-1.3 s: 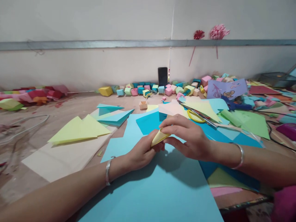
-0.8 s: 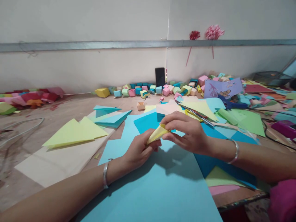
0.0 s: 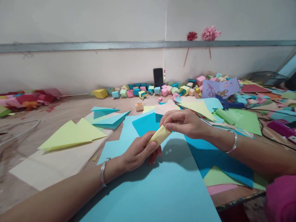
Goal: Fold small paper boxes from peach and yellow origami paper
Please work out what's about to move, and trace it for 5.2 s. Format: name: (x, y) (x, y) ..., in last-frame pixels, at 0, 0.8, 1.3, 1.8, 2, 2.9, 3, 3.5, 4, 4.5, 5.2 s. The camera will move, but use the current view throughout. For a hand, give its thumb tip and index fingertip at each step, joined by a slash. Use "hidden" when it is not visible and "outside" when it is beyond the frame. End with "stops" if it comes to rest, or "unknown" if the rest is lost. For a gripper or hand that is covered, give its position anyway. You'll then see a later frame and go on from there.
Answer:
folded yellow origami paper: (160, 136) (157, 135) (159, 142) (158, 139) (157, 137) (158, 135) (158, 135) (157, 138) (156, 144) (159, 149) (159, 147)
left hand: (158, 143)/(162, 141) (158, 144)/(160, 141) (157, 145)/(159, 143) (156, 142)/(159, 140) (154, 141)/(158, 140) (152, 137)/(156, 135) (152, 137)/(153, 137) (153, 139)/(152, 141) (154, 141)/(152, 144) (156, 141)/(154, 141) (156, 141)/(156, 144)
right hand: (165, 126)/(167, 131) (164, 135)/(167, 135) (162, 152)/(166, 149) (163, 142)/(162, 142) (163, 139)/(162, 139) (160, 140)/(162, 136) (160, 141)/(161, 136) (161, 142)/(162, 140) (160, 147)/(165, 143) (159, 139)/(162, 140) (158, 142)/(166, 142)

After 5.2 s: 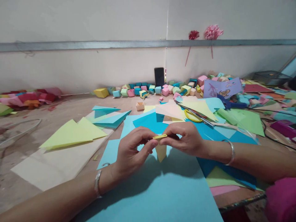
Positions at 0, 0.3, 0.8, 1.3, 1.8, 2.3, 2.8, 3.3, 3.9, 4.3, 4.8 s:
folded yellow origami paper: (160, 147) (159, 146) (162, 153) (164, 158) (160, 157) (157, 157) (158, 130) (157, 130) (160, 131) stops
left hand: (157, 141)/(157, 144) (156, 138)/(156, 143) (157, 141)/(156, 147) (160, 140)/(157, 146) (161, 139)/(159, 142) (163, 143)/(160, 151) (158, 133)/(164, 145) (155, 135)/(156, 142) (150, 136)/(160, 133) (156, 138)/(160, 132) (158, 139)/(161, 135)
right hand: (160, 142)/(167, 142) (161, 139)/(163, 140) (165, 138)/(171, 146) (164, 137)/(178, 146) (160, 137)/(165, 141) (162, 134)/(164, 138) (169, 135)/(168, 138) (164, 144)/(165, 144) (164, 137)/(162, 133) (164, 136)/(165, 135) (165, 129)/(173, 133)

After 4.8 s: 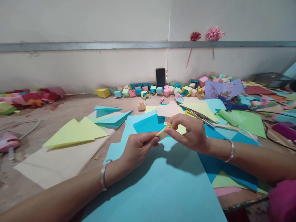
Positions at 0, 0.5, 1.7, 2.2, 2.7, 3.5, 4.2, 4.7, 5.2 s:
left hand: (159, 139)/(162, 135) (158, 138)/(162, 134) (156, 133)/(157, 139) (152, 136)/(154, 139) (149, 142)/(157, 143) (152, 142)/(157, 144) (156, 141)/(158, 140) (153, 143)/(149, 147) (152, 138)/(154, 138)
right hand: (166, 129)/(174, 133) (166, 131)/(172, 133) (169, 124)/(168, 123) (168, 127)/(172, 133) (167, 133)/(172, 137) (170, 141)/(171, 144) (176, 142)/(179, 147) stops

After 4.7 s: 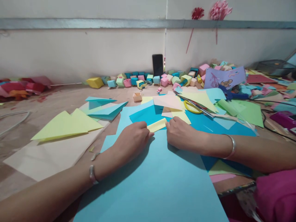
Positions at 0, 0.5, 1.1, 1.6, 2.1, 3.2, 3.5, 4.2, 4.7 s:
folded yellow origami paper: (157, 126) (159, 125) (154, 128) (156, 127) (156, 127) (152, 126) (152, 124) (149, 119) (149, 120)
left hand: (149, 134)/(146, 139) (148, 130)/(151, 130) (146, 131)/(146, 133) (144, 132)/(144, 137) (143, 134)/(140, 142) (143, 127)/(149, 118) (146, 126)/(150, 116) (139, 119)/(138, 106) (131, 123)/(141, 111)
right hand: (174, 132)/(175, 137) (174, 132)/(176, 137) (160, 129)/(157, 127) (164, 127)/(164, 129) (169, 127)/(170, 130) (161, 126)/(164, 130) (161, 124)/(156, 115) (166, 122)/(159, 124) (165, 123)/(158, 125)

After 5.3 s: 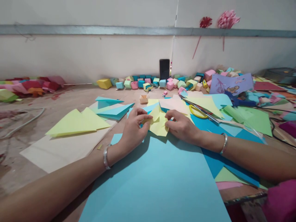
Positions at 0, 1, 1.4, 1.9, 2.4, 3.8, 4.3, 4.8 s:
folded yellow origami paper: (157, 121) (158, 120) (160, 124) (160, 125) (161, 126) (159, 131) (157, 130) (148, 129)
left hand: (148, 122)/(154, 120) (158, 131)/(158, 129) (155, 127)/(153, 133) (155, 127)/(156, 127) (154, 125)/(154, 124) (152, 130)/(153, 130) (150, 128)/(159, 126) (162, 130)/(161, 120)
right hand: (169, 124)/(166, 127) (164, 130)/(163, 128) (166, 126)/(163, 125) (167, 124)/(166, 127) (168, 124)/(167, 124) (167, 128)/(164, 130) (166, 131)/(167, 132) (163, 142)/(158, 137)

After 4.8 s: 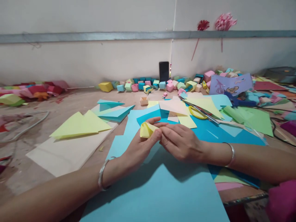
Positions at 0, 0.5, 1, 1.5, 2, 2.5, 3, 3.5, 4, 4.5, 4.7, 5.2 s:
folded yellow origami paper: (148, 130) (150, 137) (152, 153) (159, 139) (161, 136) (162, 133) (162, 131) (163, 131) (165, 133) (163, 134) (163, 132) (164, 136)
left hand: (161, 131)/(161, 121) (161, 147)/(162, 135) (153, 165)/(165, 158) (171, 155)/(166, 153) (169, 151)/(170, 149) (165, 139)/(160, 148) (166, 138)/(164, 137) (163, 136)/(159, 147) (164, 139)/(164, 141) (162, 136)/(162, 140) (160, 133)/(163, 135) (160, 139)/(162, 142)
right hand: (163, 143)/(157, 138) (168, 140)/(160, 136) (166, 140)/(164, 138) (166, 137)/(169, 142) (169, 132)/(169, 135) (171, 131)/(173, 133) (168, 131)/(176, 133) (169, 131)/(171, 131) (170, 133)/(176, 136) (171, 130)/(172, 131) (170, 132)/(172, 134) (172, 129)/(178, 138)

